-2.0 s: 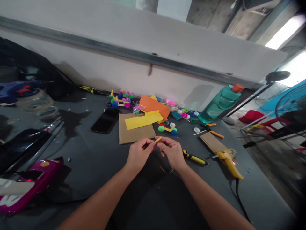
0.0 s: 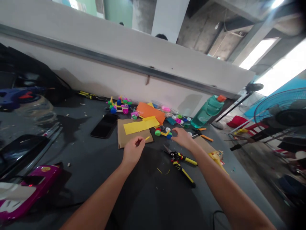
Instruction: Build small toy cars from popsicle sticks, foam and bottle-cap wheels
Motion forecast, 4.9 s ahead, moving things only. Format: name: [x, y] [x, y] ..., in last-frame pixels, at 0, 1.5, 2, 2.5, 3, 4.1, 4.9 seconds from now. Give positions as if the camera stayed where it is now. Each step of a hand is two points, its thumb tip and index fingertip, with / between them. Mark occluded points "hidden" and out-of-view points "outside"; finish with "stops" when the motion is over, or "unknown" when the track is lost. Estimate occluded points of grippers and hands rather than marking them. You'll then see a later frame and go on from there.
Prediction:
short yellow popsicle stick: [146, 139] [148, 138] [147, 137] [143, 139] [150, 146] [148, 140] [150, 139]
yellow hot glue gun: [218, 160] [218, 160] [218, 160] [215, 157] [192, 153] [172, 152] [169, 154]
left hand: [144, 140]/[145, 142] [145, 138]/[146, 141] [144, 137]/[145, 141] [141, 139]/[142, 145] [147, 145]/[148, 152] [146, 140]/[146, 147] [148, 141]/[148, 146]
right hand: [173, 137]/[172, 131] [162, 144]/[151, 140] [210, 149]/[207, 147] [212, 161]/[216, 163] [184, 154]/[181, 152] [166, 155]/[163, 158] [162, 156]/[161, 165]

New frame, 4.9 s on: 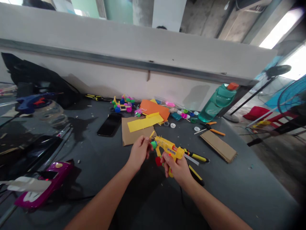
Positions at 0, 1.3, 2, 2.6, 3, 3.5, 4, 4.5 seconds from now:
right hand: [164, 152]/[163, 161] [163, 153]/[164, 164] [165, 150]/[166, 162] [163, 153]/[165, 164] [163, 153]/[164, 164] [166, 150]/[167, 160] [164, 152]/[165, 164] [169, 148]/[166, 158]

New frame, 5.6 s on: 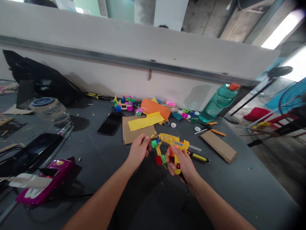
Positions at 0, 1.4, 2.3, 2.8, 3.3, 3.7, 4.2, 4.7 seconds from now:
short yellow popsicle stick: [153, 136] [152, 135] [155, 138] [146, 130] [151, 133] [157, 138] [156, 139] [161, 135]
yellow hot glue gun: [175, 145] [174, 146] [179, 145] [256, 131] [226, 153] [227, 156] stops
left hand: [150, 136]/[150, 143] [148, 136]/[147, 143] [151, 139]/[150, 145] [143, 134]/[144, 140] [146, 136]/[146, 141] [151, 140]/[150, 145] [151, 141]/[150, 143] [156, 143]/[154, 138]
right hand: [173, 146]/[169, 156] [170, 148]/[167, 159] [172, 148]/[169, 157] [243, 134]/[231, 136] [224, 156]/[231, 152] [172, 134]/[168, 135] [161, 137]/[161, 139] [165, 136]/[165, 137]

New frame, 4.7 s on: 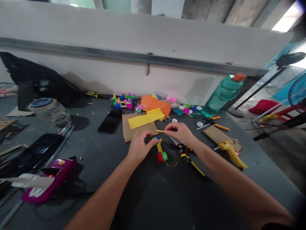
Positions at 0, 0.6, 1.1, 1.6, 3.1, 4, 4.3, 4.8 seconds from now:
short yellow popsicle stick: [161, 132] [161, 137] [158, 133] [161, 135] [161, 138] stops
left hand: [156, 140]/[153, 135] [159, 142]/[159, 140] [151, 135]/[152, 133] [155, 138]/[157, 135] [156, 139]/[157, 138] stops

